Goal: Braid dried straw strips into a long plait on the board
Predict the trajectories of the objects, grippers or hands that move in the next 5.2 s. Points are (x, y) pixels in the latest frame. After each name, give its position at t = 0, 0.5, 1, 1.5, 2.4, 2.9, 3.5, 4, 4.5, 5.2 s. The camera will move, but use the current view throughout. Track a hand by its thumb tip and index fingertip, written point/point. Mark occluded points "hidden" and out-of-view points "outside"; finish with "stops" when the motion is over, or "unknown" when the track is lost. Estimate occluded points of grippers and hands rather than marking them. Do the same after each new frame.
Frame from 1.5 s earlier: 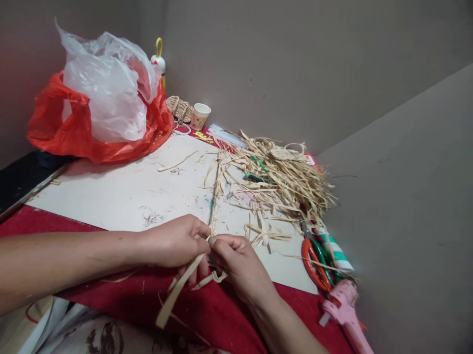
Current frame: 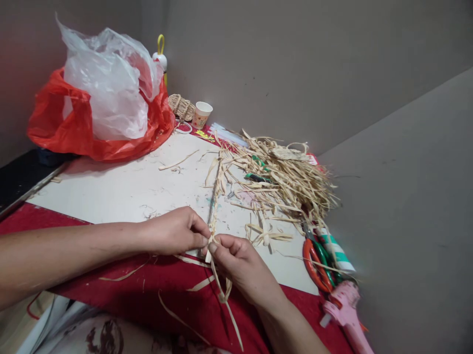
braided straw plait: (215, 208) (214, 209) (215, 209) (214, 210) (218, 207) (218, 207) (213, 212) (212, 214) stops
left hand: (208, 245)/(210, 256) (206, 238)/(201, 250) (213, 240)/(201, 248) (214, 243)/(204, 254) (219, 244)/(213, 254) (203, 247)/(207, 262) (213, 270)/(218, 264) (204, 246)/(210, 245) (200, 247)/(196, 263) (207, 249)/(196, 261)
right hand: (211, 243)/(212, 261) (208, 243)/(217, 263) (212, 248)/(217, 265) (206, 260)/(213, 283) (216, 241)/(216, 263) (213, 239)/(219, 268) (204, 246)/(212, 277) (208, 248)/(205, 262) (203, 251)/(196, 265) (213, 254)/(221, 280)

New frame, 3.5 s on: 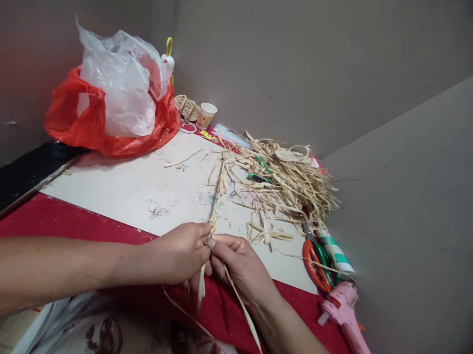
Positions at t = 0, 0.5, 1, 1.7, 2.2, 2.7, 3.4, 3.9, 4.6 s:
left hand: (216, 261)/(220, 256) (208, 238)/(214, 238) (203, 239)/(199, 254) (211, 241)/(200, 252) (216, 245)/(207, 260) (219, 246)/(210, 257) (227, 245)/(212, 254) (215, 249)/(213, 261) (208, 258)/(213, 267)
right hand: (207, 238)/(214, 268) (212, 240)/(208, 254) (207, 243)/(199, 257) (216, 246)/(222, 272) (210, 255)/(213, 274) (213, 275)/(224, 297) (239, 230)/(227, 231) (214, 241)/(220, 261) (210, 242)/(221, 266)

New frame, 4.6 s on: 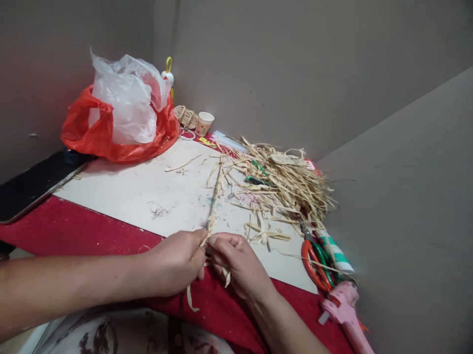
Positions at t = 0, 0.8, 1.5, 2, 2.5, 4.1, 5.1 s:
braided straw plait: (214, 206) (213, 208) (213, 208) (214, 208) (212, 210) (251, 163) (234, 135)
left hand: (206, 253)/(211, 261) (210, 239)/(210, 248) (209, 242)/(198, 254) (206, 244)/(199, 256) (208, 246)/(203, 255) (220, 194)/(219, 196) (224, 144)/(221, 156)
right hand: (208, 238)/(218, 260) (206, 242)/(211, 254) (208, 248)/(212, 262) (208, 259)/(215, 280) (201, 278)/(213, 299) unknown

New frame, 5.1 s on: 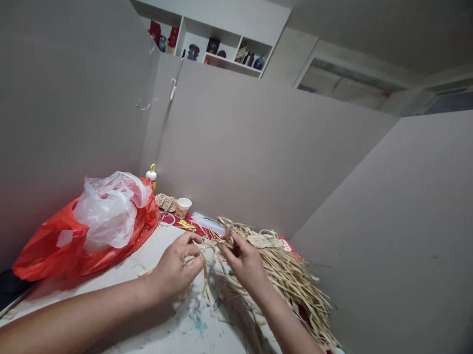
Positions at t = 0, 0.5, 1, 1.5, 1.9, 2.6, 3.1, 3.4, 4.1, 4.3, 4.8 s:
braided straw plait: (211, 244) (211, 240) (196, 256) (196, 264) (198, 265) (206, 267) (208, 268) (211, 262) (253, 225) (244, 232) (202, 252)
left hand: (201, 258)/(199, 272) (192, 236)/(191, 246) (206, 247)/(200, 258) (210, 252)/(202, 264) (204, 241)/(200, 249) (201, 234)/(197, 242) (204, 243)/(198, 252) (192, 224)/(186, 233) (161, 212)/(158, 214) (175, 227)/(171, 228) (197, 253)/(188, 260)
right hand: (222, 245)/(223, 242) (219, 253)/(220, 256) (195, 274)/(203, 282) (194, 280)/(204, 286) (202, 280)/(217, 288) (228, 282)/(240, 290) (231, 277)/(243, 286) (245, 276)/(255, 284) (363, 243)/(377, 267) (331, 238)/(335, 246) (208, 258)/(204, 257)

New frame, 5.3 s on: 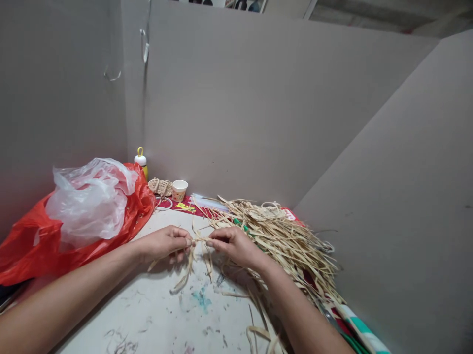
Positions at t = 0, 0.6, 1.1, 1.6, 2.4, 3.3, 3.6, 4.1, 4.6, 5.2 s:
braided straw plait: (201, 239) (210, 231) (207, 244) (202, 227) (208, 227) (199, 221) (200, 221) (198, 229) stops
left hand: (195, 245)/(189, 253) (199, 246)/(194, 258) (206, 251)/(203, 260) (198, 235)/(196, 245) (197, 255)/(198, 264) (191, 245)/(194, 249) (192, 245)/(195, 250) (190, 242)/(187, 251) (192, 247)/(195, 252) (197, 251)/(197, 252)
right hand: (208, 244)/(209, 250) (222, 233)/(215, 226) (219, 246)/(212, 237) (216, 239)/(207, 232) (212, 236)/(216, 243) (209, 235)/(205, 228) (208, 233)/(204, 230) (207, 233)/(204, 234) (211, 231)/(206, 232) (203, 240)/(201, 237)

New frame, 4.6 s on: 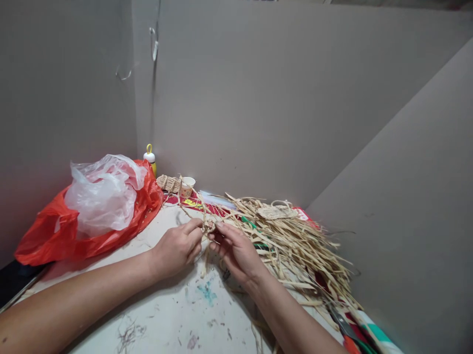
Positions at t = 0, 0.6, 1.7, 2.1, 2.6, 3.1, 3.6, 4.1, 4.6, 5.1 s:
braided straw plait: (206, 222) (206, 224) (204, 231) (202, 236) (201, 236) (204, 237) (207, 237) (205, 236) (205, 240) (207, 243)
left hand: (198, 241)/(201, 245) (203, 245)/(203, 246) (201, 256)/(205, 261) (204, 261)/(208, 272) (206, 273)/(205, 284) unknown
right hand: (217, 226)/(213, 226) (209, 234)/(207, 231) (208, 241)/(206, 240) (211, 247)/(209, 243) (217, 254)/(212, 248) (208, 246)/(209, 246) (211, 242)/(213, 241) (213, 239)/(215, 239) (207, 247)/(210, 247) (210, 251)/(211, 249)

